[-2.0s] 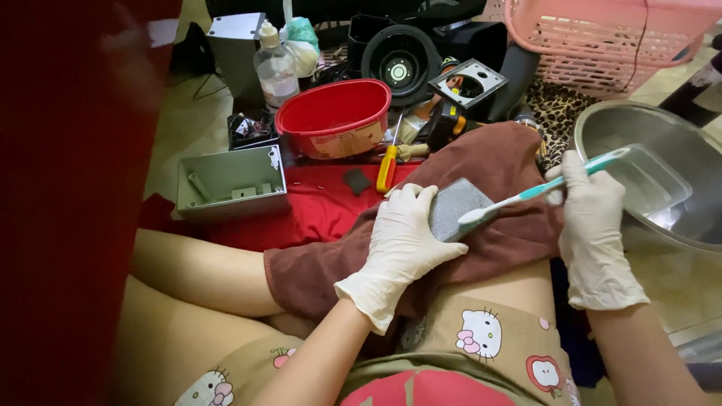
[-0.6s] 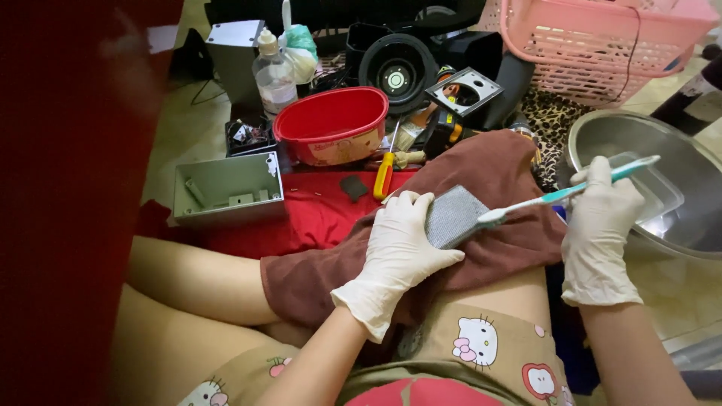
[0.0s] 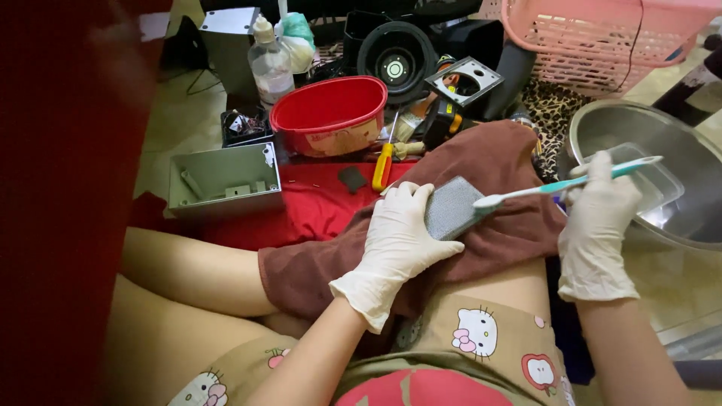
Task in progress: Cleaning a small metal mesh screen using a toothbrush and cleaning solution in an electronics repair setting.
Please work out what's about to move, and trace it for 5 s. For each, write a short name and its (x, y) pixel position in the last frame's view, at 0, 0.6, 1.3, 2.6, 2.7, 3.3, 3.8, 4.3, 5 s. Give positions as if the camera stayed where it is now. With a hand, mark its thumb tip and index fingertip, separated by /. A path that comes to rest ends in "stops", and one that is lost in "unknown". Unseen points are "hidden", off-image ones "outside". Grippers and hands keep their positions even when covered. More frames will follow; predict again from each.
teal and white toothbrush: (566, 184) (534, 187) (528, 191) (526, 193) (533, 187) (530, 188) (505, 185) (507, 181) (533, 180)
right hand: (603, 157)/(583, 172) (565, 163)/(551, 176) (557, 162)/(544, 180) (557, 162)/(541, 181) (565, 159)/(548, 177) (560, 161)/(548, 177) (529, 151)/(509, 171) (536, 150)/(518, 168) (575, 152)/(547, 166)

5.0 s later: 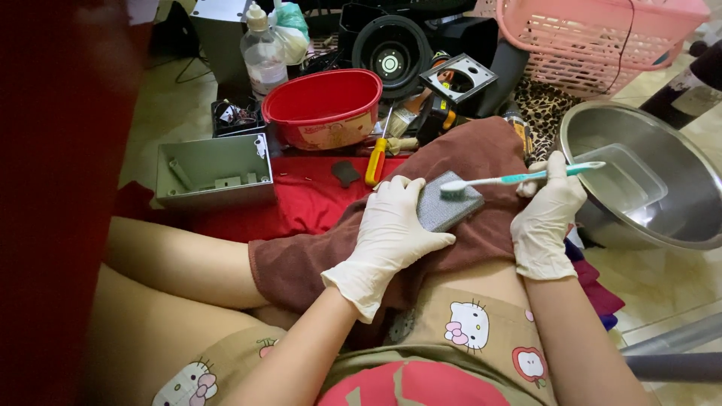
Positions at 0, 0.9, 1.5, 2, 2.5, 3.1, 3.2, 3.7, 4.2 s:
teal and white toothbrush: (522, 177) (512, 182) (524, 167) (534, 181) (541, 192) (475, 172) (473, 180) (497, 173) (492, 178)
rectangular metal mesh screen: (441, 204) (440, 205) (442, 206) (443, 205) (440, 205) (427, 213) stops
left hand: (450, 243)/(423, 183) (449, 244)/(423, 184) (448, 241)/(427, 189) (448, 241)/(425, 190) (458, 245)/(414, 166) (373, 193)/(370, 214) (381, 193)/(375, 213) (399, 241)/(373, 208) (412, 277)/(382, 214)
right hand: (563, 151)/(537, 164) (542, 151)/(523, 167) (561, 146)/(546, 155) (568, 158)/(556, 169) (570, 164)/(566, 173) (499, 148)/(491, 157) (493, 153)/(476, 163) (535, 132)/(515, 151) (513, 155)/(547, 132)

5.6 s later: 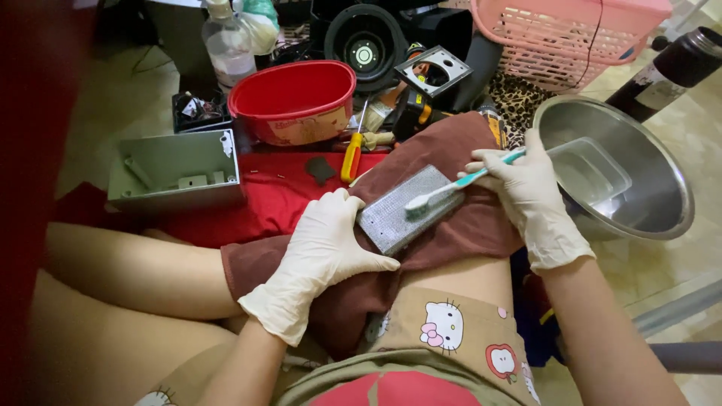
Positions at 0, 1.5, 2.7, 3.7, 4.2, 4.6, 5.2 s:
teal and white toothbrush: (472, 178) (513, 157) (484, 181) (468, 192) (459, 182) (509, 185) (510, 179)
rectangular metal mesh screen: (410, 209) (422, 185) (421, 201) (420, 202) stops
left hand: (393, 275)/(361, 212) (380, 180)/(375, 197) (374, 208)/(397, 210) (374, 202)/(391, 212) (374, 201)/(393, 213) (373, 202)/(390, 212) (371, 200)/(388, 210)
right hand: (488, 157)/(539, 128) (537, 170)/(541, 168) (508, 168)/(534, 139) (496, 163)/(496, 163) (489, 159)/(489, 159) (535, 160)/(540, 157) (533, 154)/(536, 155)

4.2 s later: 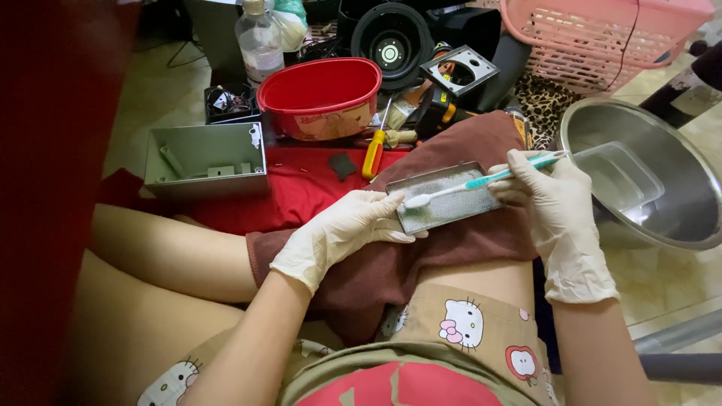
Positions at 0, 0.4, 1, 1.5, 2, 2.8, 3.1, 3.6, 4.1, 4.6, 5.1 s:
teal and white toothbrush: (485, 180) (538, 185) (539, 179) (534, 178) (506, 185) (553, 179) (564, 152) (569, 170) (517, 175) (487, 173) (488, 172)
left hand: (398, 197)/(417, 210) (397, 198)/(414, 209) (395, 196)/(411, 207) (400, 198)/(420, 205) (398, 203)/(416, 211) (403, 192)/(419, 202) (401, 192)/(416, 199) (400, 191)/(415, 198) (399, 197)/(374, 181) (438, 245)/(400, 167) (441, 239)/(406, 183)
right hand: (517, 157)/(517, 158) (566, 160)/(571, 157) (564, 154)/(567, 155) (559, 152)/(563, 151) (532, 157)/(530, 154) (579, 155)/(583, 151) (577, 133)/(598, 122) (600, 145)/(608, 136) (547, 157)/(547, 151) (511, 150)/(526, 141) (514, 148)/(535, 134)

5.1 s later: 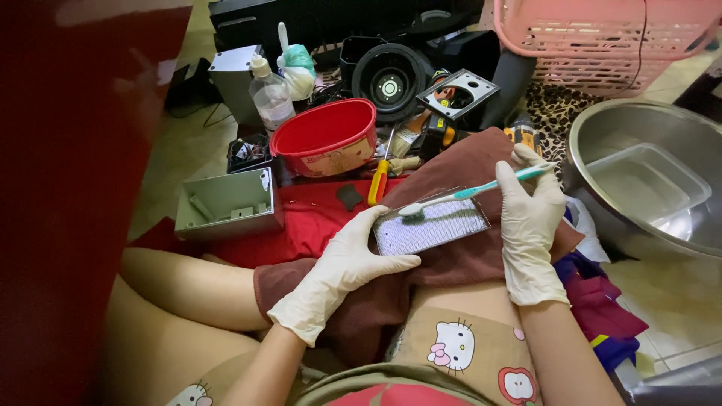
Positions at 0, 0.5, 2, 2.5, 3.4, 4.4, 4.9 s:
teal and white toothbrush: (476, 189) (456, 195) (464, 201) (464, 196) (515, 187) (497, 186) (504, 187)
left hand: (421, 262)/(393, 210) (422, 258)/(391, 206) (421, 263)/(390, 210) (415, 268)/(384, 208) (408, 265)/(384, 215) stops
right hand: (498, 163)/(519, 146) (468, 173)/(492, 150) (486, 180)/(482, 171) (485, 178)/(482, 170) (547, 160)/(550, 139) (528, 164)/(520, 161) (538, 168)/(529, 162)

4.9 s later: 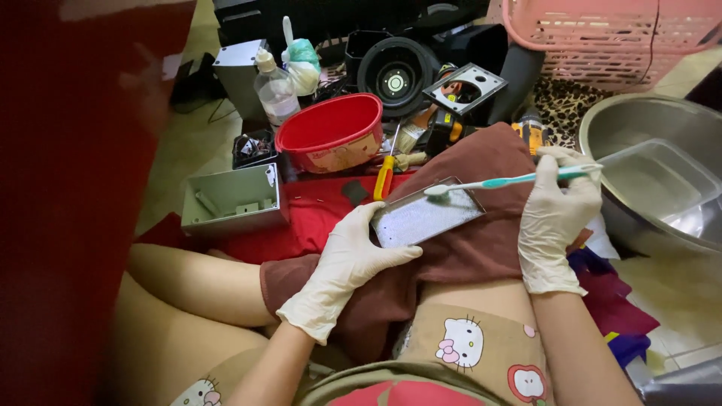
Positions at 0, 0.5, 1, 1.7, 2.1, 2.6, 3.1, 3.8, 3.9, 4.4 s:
teal and white toothbrush: (513, 180) (518, 184) (514, 170) (445, 165) (463, 159) (458, 152) (461, 158) (457, 161) (456, 155) (442, 155)
right hand: (548, 161)/(539, 156) (553, 165)/(549, 151) (544, 143)/(536, 148) (434, 113)/(436, 135) (446, 102)/(454, 125) (444, 98)/(452, 117) (437, 104)/(446, 121) (440, 110)/(448, 121) (440, 104)/(446, 113) (438, 103)/(443, 121)

